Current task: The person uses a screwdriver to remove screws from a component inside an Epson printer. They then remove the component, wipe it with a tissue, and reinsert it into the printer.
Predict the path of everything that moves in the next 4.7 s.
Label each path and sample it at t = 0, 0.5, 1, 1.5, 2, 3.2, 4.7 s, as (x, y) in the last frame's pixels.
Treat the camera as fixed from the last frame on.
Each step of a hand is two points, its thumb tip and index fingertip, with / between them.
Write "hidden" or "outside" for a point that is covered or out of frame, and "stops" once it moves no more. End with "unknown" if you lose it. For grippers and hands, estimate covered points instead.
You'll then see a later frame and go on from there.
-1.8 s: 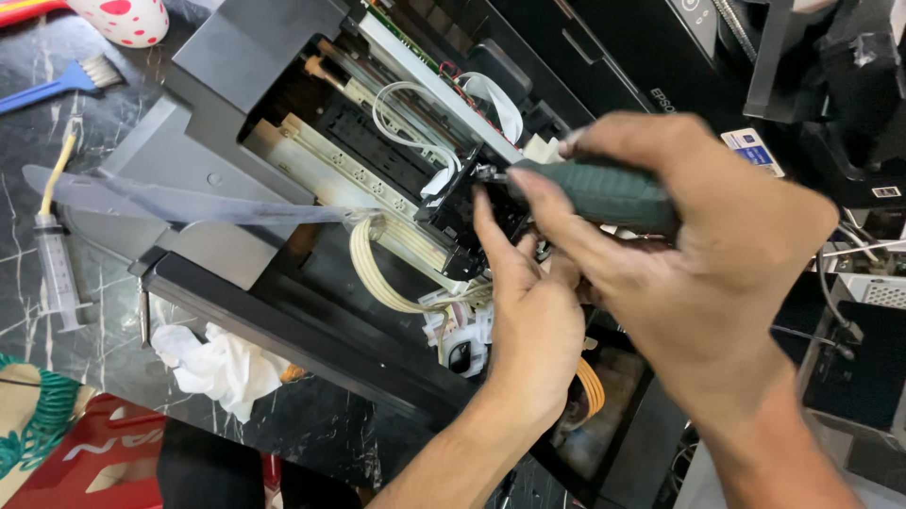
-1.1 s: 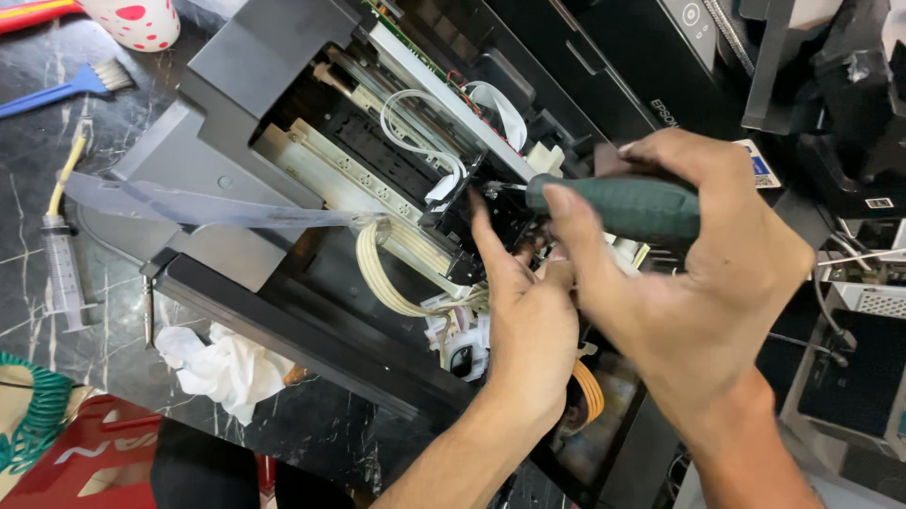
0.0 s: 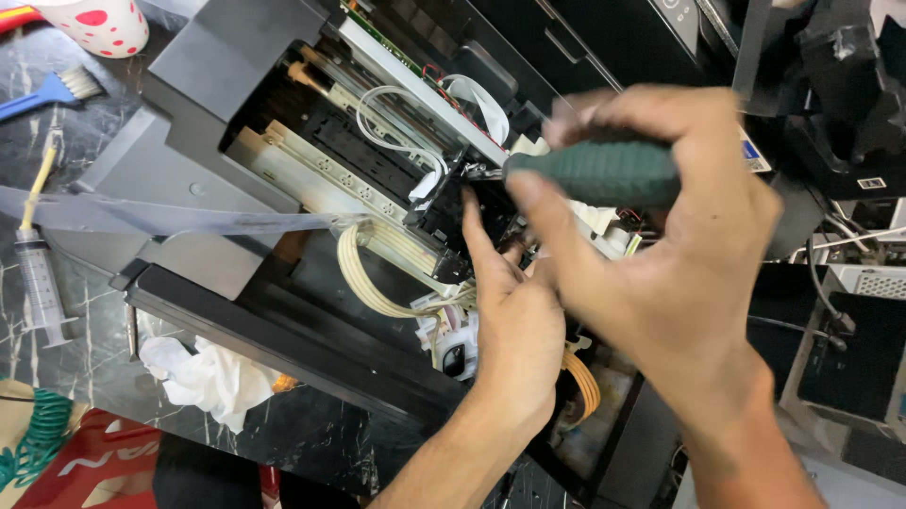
green-handled screwdriver: (573, 174) (570, 197) (657, 264) (721, 284) (672, 271) (674, 279) (650, 282)
left hand: (556, 250)/(467, 195) (559, 236)/(474, 192) (560, 256)/(469, 203) (557, 270)/(572, 202) (572, 223)/(574, 209) (474, 182)/(474, 194) (463, 211)/(463, 199)
right hand: (517, 174)/(601, 117) (524, 191)/(611, 126) (633, 267)/(755, 229) (807, 284)/(842, 276) (771, 248)/(739, 274) (778, 286)/(811, 289) (750, 301)/(789, 298)

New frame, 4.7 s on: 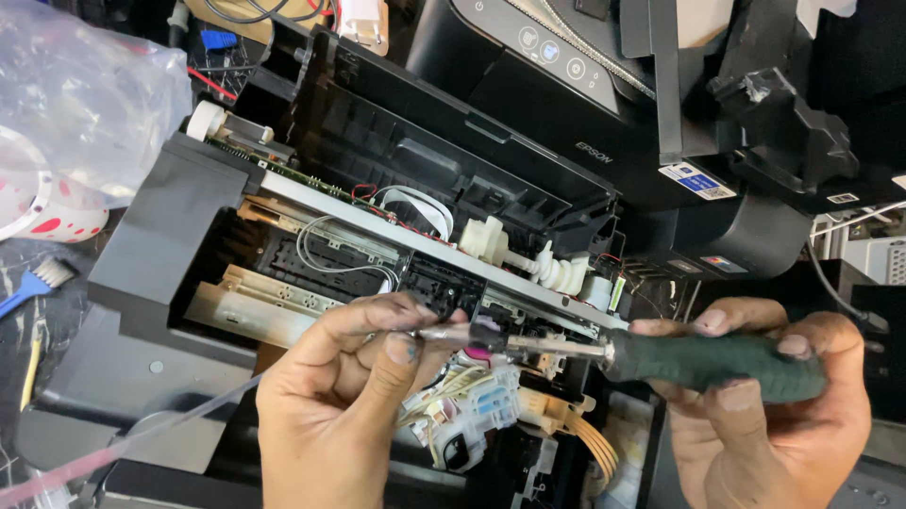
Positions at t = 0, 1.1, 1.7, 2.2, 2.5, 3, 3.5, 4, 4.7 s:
green-handled screwdriver: (630, 355) (612, 346) (676, 386) (694, 397) (698, 381) (641, 340) (551, 313) (525, 289) (501, 286)
left hand: (409, 342)/(411, 324) (409, 332)/(393, 319) (455, 372)/(424, 365) (426, 414)/(473, 362) (436, 371)/(444, 344) (486, 381)/(414, 310) (540, 377)/(413, 317) (524, 338)/(397, 326) (522, 337)/(409, 342)
right hand: (733, 372)/(781, 354) (707, 350)/(755, 325) (791, 395)/(849, 385) (799, 415)/(875, 396) (765, 383)/(874, 398) (659, 358)/(748, 333) (580, 336)/(641, 303) (543, 313)/(592, 278) (509, 313)/(549, 282)

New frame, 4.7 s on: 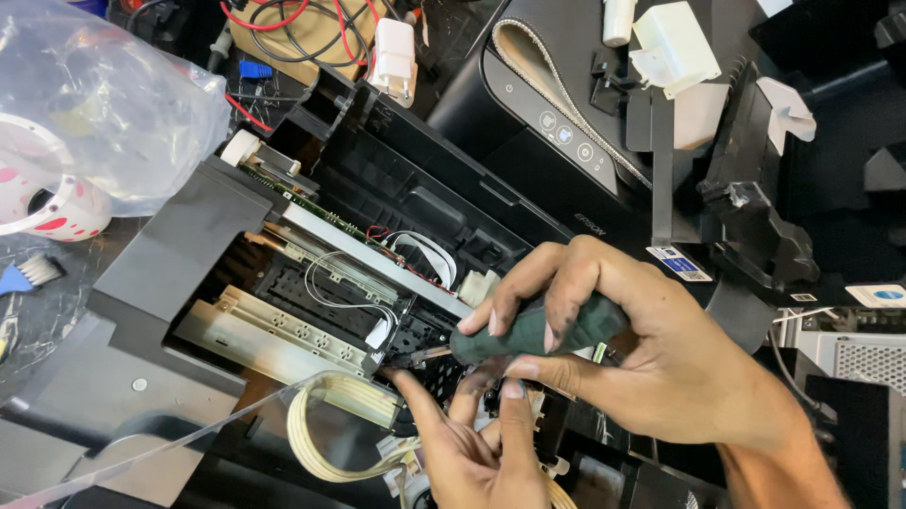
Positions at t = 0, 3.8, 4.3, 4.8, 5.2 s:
green-handled screwdriver: (512, 336) (463, 384) (448, 411) (460, 369) (481, 385)
left hand: (508, 386)/(393, 379) outside unknown
right hand: (516, 363)/(558, 338) (400, 415)/(440, 362) (398, 417)/(414, 382) (450, 403)/(423, 335) (444, 381)/(497, 346)

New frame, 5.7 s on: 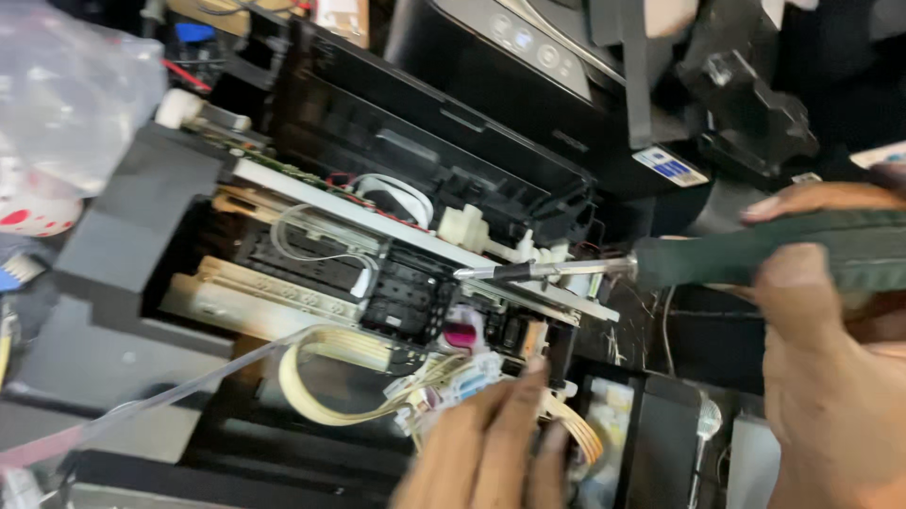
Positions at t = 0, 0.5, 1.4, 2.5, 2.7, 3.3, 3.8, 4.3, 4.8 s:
green-handled screwdriver: (687, 262) (692, 303) (653, 306) (692, 319) (728, 358) (463, 359) (428, 347) (459, 330) (554, 335)
left hand: (540, 404)/(521, 349) (364, 332)/(388, 328) (356, 319)/(392, 331) (334, 316)/(374, 257) (323, 317)/(332, 263) (376, 327)/(362, 299) (364, 309)/(353, 321) (364, 307)/(358, 308) (369, 309)/(363, 312)
right hand: (782, 236)/(778, 220) (789, 281)/(782, 270) (723, 296)/(733, 276) (811, 328)/(788, 294) (796, 347)/(735, 317) (431, 401)/(437, 309) (402, 407)/(413, 293) (430, 379)/(419, 301) (520, 360)/(553, 279)

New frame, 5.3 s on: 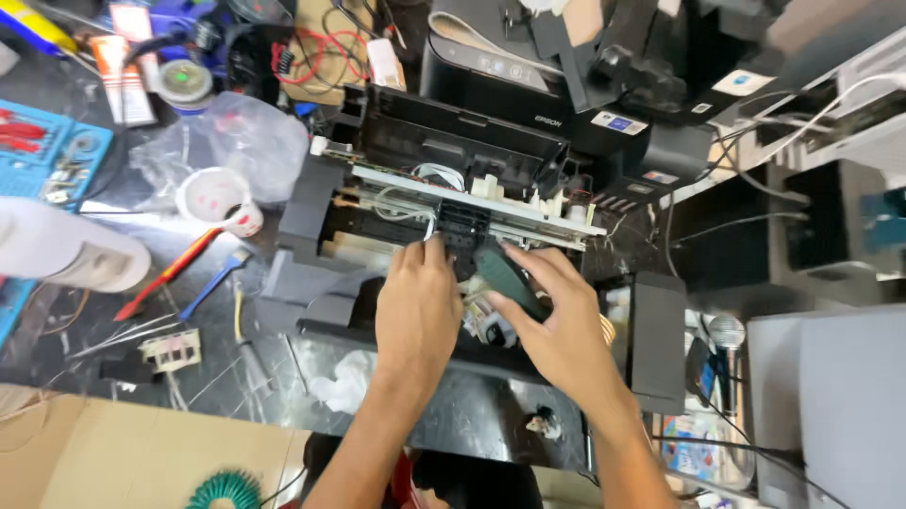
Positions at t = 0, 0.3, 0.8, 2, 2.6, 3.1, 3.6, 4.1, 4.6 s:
green-handled screwdriver: (505, 280) (487, 310) (401, 369) (452, 353) (452, 353) (452, 353) hidden hidden hidden
small white plastic printer component: (171, 351) (171, 351) (171, 351) (171, 351) (186, 331) (136, 350) (266, 383) (491, 334) (513, 292)
left hand: (450, 267)/(439, 247) (439, 300)/(436, 277) (373, 364)/(377, 345) (189, 372)/(158, 345) (199, 345)/(179, 318) (148, 360)/(125, 329) (225, 393)/(227, 366) (457, 324)/(462, 285) (515, 317)/(483, 267)
right hand: (492, 296)/(501, 247) (462, 327)/(482, 282) (401, 397)/(397, 353) (206, 393)/(196, 368) (226, 399)/(224, 374) (164, 386)/(189, 322) (301, 351)/(317, 348) (506, 330)/(525, 341) (529, 303)/(535, 272)

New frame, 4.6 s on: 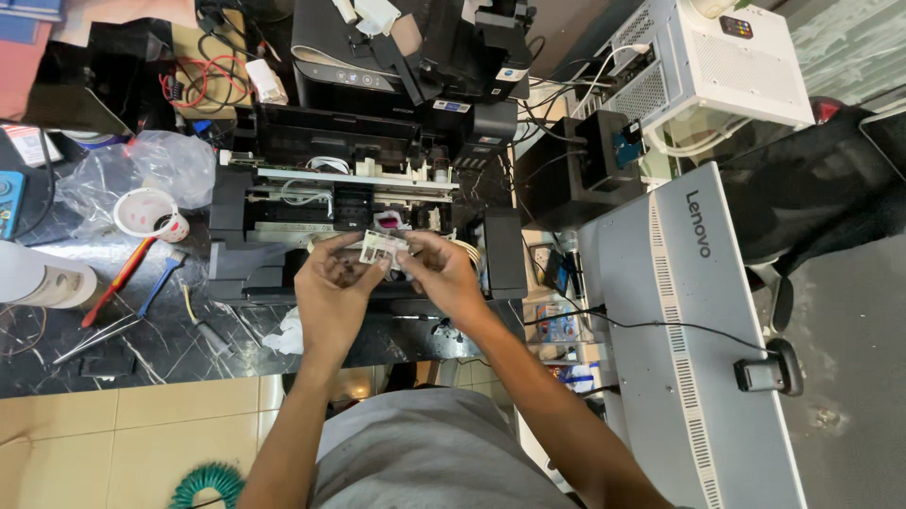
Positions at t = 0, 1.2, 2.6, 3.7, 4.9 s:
small white plastic printer component: (382, 249) (337, 215) (333, 279) (364, 267) (100, 347)
crumpled white tissue: (285, 334) (285, 334) (350, 259) (390, 266) (279, 339)
left hand: (384, 263)/(359, 236) (331, 228)/(309, 212) (329, 279)/(327, 259) (365, 271)/(364, 254) (79, 364)/(82, 347)
right hand: (398, 255)/(401, 236) (349, 223)/(356, 199) (357, 277)/(348, 267) (401, 277)/(391, 277) (299, 353)/(290, 347)

